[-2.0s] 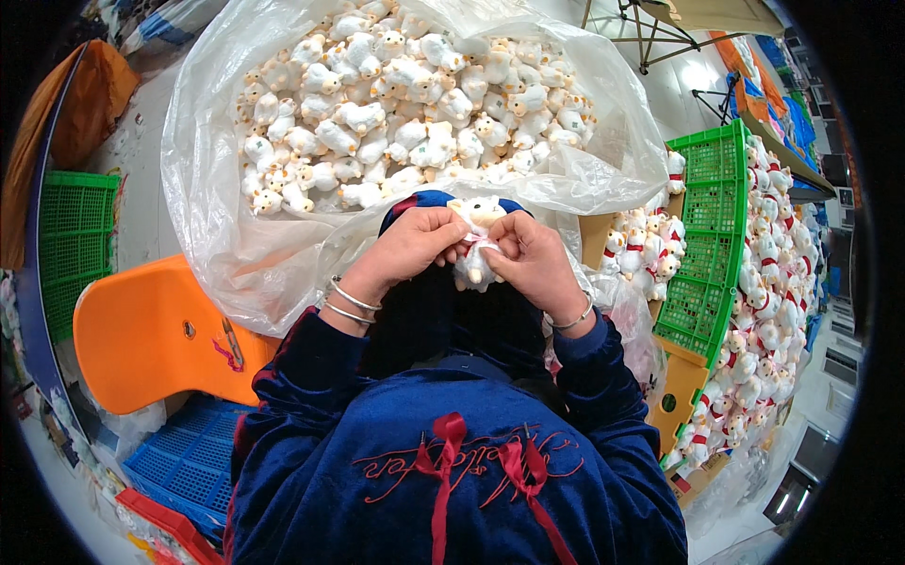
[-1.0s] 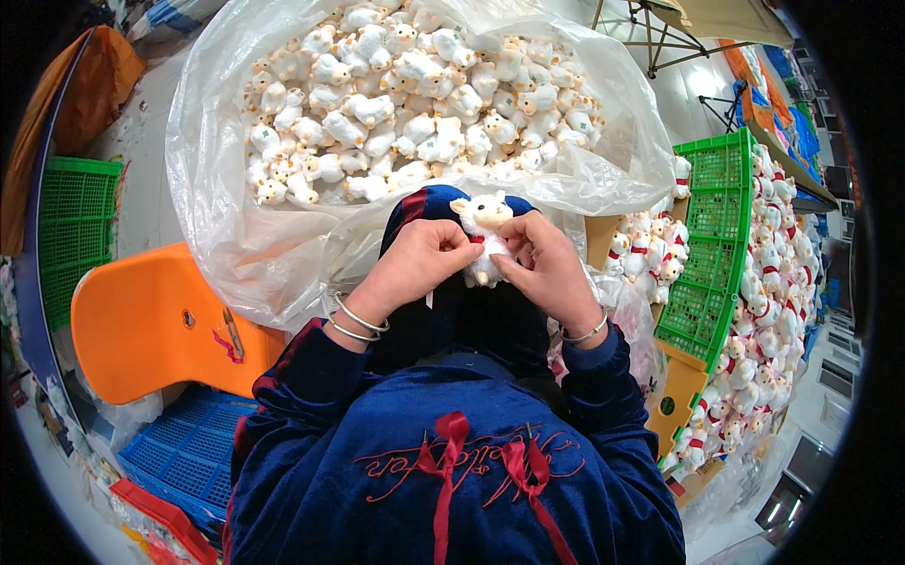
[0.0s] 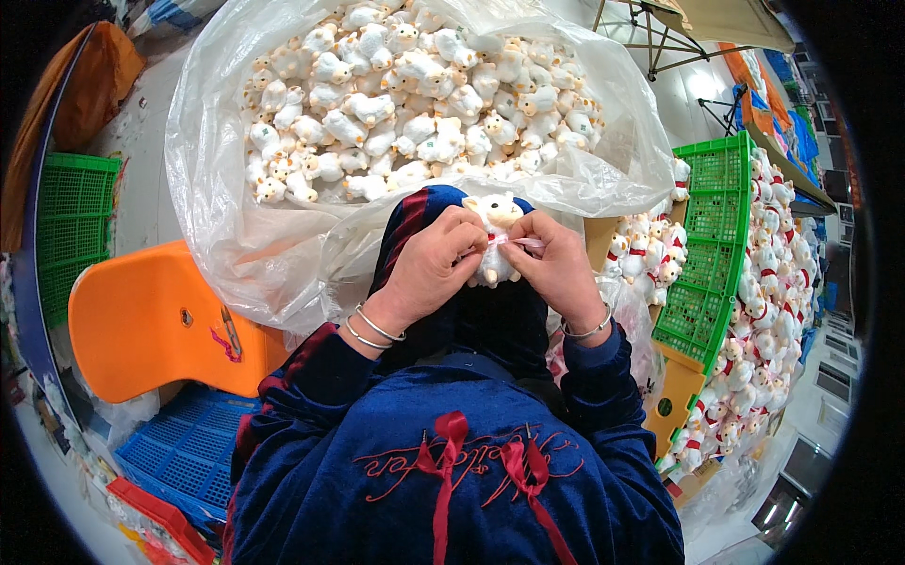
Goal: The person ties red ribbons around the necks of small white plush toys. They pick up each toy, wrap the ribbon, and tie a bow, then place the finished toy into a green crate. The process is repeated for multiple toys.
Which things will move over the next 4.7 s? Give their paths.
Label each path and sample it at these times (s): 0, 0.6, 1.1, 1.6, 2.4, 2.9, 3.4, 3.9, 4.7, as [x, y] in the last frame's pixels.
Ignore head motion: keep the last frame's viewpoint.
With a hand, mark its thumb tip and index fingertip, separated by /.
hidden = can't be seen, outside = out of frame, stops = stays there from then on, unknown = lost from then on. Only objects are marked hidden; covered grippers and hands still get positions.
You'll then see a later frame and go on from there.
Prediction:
left hand: [478, 255]/[477, 247] [458, 239]/[454, 258] [484, 254]/[479, 271] [488, 257]/[475, 252] [493, 248]/[487, 240] [489, 248]/[480, 244] [487, 246]/[478, 246] [474, 237]/[478, 232] [483, 245]/[478, 236]
right hand: [505, 246]/[515, 239] [502, 258]/[514, 248] [506, 254]/[516, 245] [524, 242]/[530, 233] [532, 219]/[533, 223] [520, 228]/[525, 225] [521, 229]/[523, 222] [514, 235]/[518, 221] [505, 243]/[514, 222]

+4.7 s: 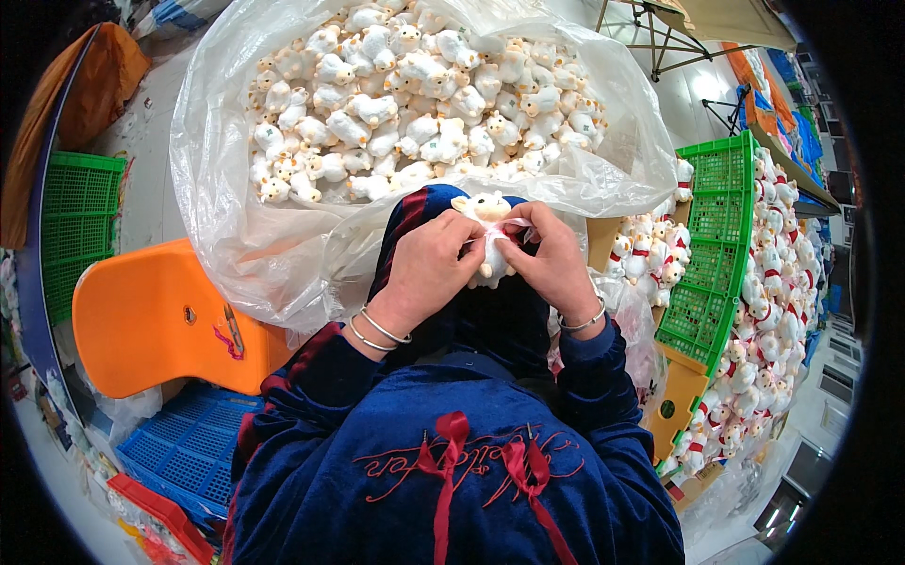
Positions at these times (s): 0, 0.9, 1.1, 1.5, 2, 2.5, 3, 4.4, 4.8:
small white plush toy: [489, 240] [488, 241] [486, 240] [491, 239] [477, 239] [485, 238] [485, 241] [514, 247] [525, 248]
pale pink ribbon with red collar: [493, 227] [489, 231] [491, 229] [489, 230] [478, 232] [485, 229] [494, 226] [529, 240] [540, 246]
left hand: [479, 244]/[474, 235] [485, 240]/[481, 253] [472, 246]/[464, 257] [471, 243]/[465, 254] [466, 230]/[474, 239] [477, 237]/[483, 239] [492, 233]/[489, 240] [514, 242]/[517, 238] [524, 250]/[525, 246]
right hand: [501, 242]/[511, 221] [502, 232]/[509, 227] [507, 220]/[515, 221] [505, 214]/[510, 217] [481, 240]/[488, 225] [492, 234]/[497, 225] [498, 230]/[503, 227] [546, 234]/[542, 250] [550, 235]/[549, 257]

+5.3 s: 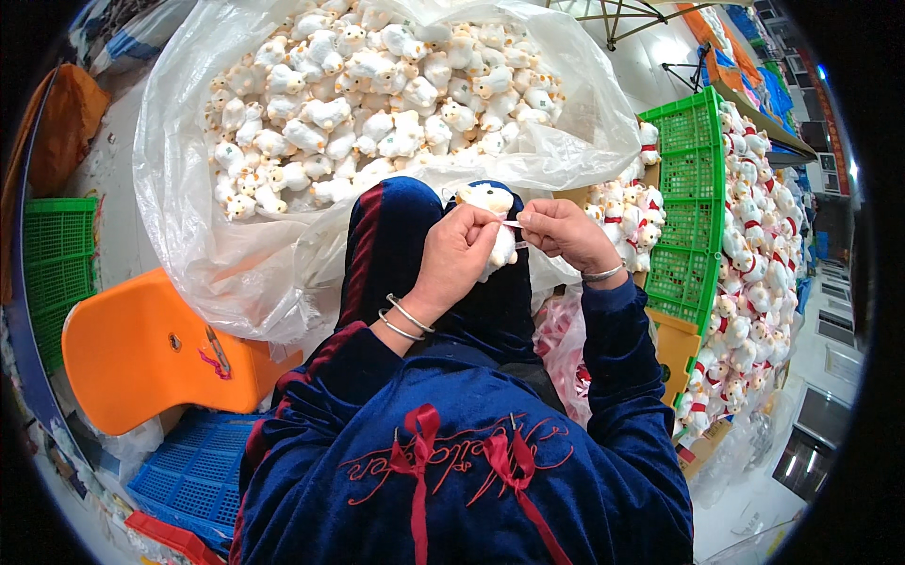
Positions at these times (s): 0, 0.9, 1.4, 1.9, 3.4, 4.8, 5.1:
right hand: [521, 215]/[528, 235] [499, 221]/[504, 238] [510, 223]/[506, 218] [512, 213]/[511, 208] [514, 215]/[509, 200] [520, 227]/[517, 211] [507, 221]/[503, 205]

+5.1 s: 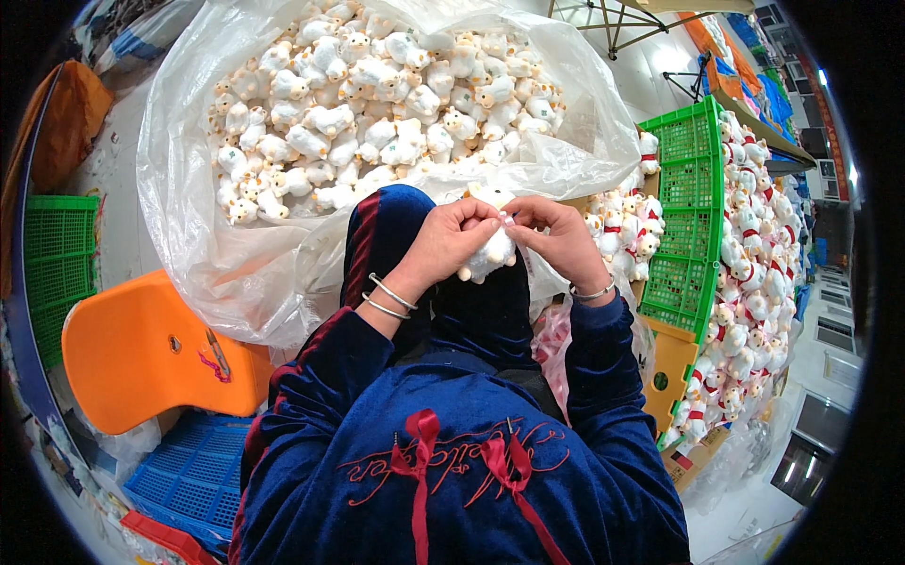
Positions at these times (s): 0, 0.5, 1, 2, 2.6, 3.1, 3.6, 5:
pale pink ribbon with red collar: [506, 220] [510, 222] [505, 219] [507, 224] [507, 222] [502, 222] [500, 227] [496, 238]
left hand: [499, 224]/[500, 225] [499, 228]/[502, 227] [503, 227]/[496, 228] [503, 219]/[497, 224] [502, 219]/[496, 224] [496, 232]/[490, 234] [492, 228]/[487, 234] [486, 238]/[482, 230]
right hand: [508, 231]/[505, 215] [513, 215]/[514, 211] [510, 212]/[513, 214] [511, 227]/[511, 224] [512, 227]/[523, 225] [505, 231]/[509, 224] [505, 235]/[508, 226] [500, 245]/[502, 234]

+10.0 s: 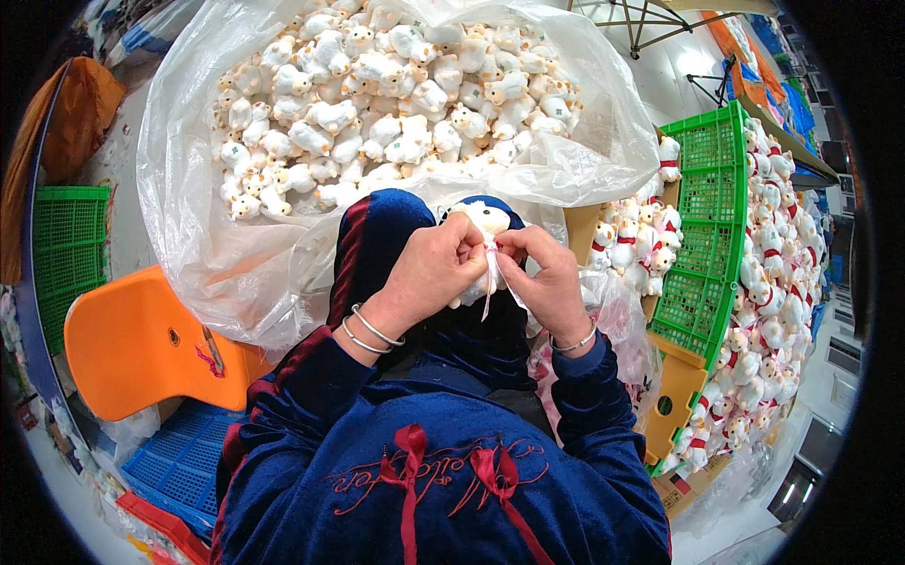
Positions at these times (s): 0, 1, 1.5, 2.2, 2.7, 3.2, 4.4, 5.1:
small white plush toy: [481, 253] [479, 254] [473, 257] [465, 258] [468, 265] [462, 267] [457, 260] [441, 261]
pale pink ribbon with red collar: [491, 250] [488, 247] [479, 252] [474, 256] [477, 280] [467, 280] [462, 270] [451, 264]
left hand: [483, 249]/[469, 244] [476, 259]/[470, 250] [470, 256]/[470, 248] [467, 257]/[453, 265] [466, 288]/[448, 269] [469, 291]/[441, 288] [452, 280]/[438, 275] [443, 272]/[434, 269]
right hand: [499, 257]/[501, 242] [503, 253]/[506, 243] [485, 258]/[484, 246] [490, 284]/[484, 275] [513, 274]/[501, 280] [479, 296]/[483, 289] [476, 262]/[472, 272] [463, 269]/[462, 257]

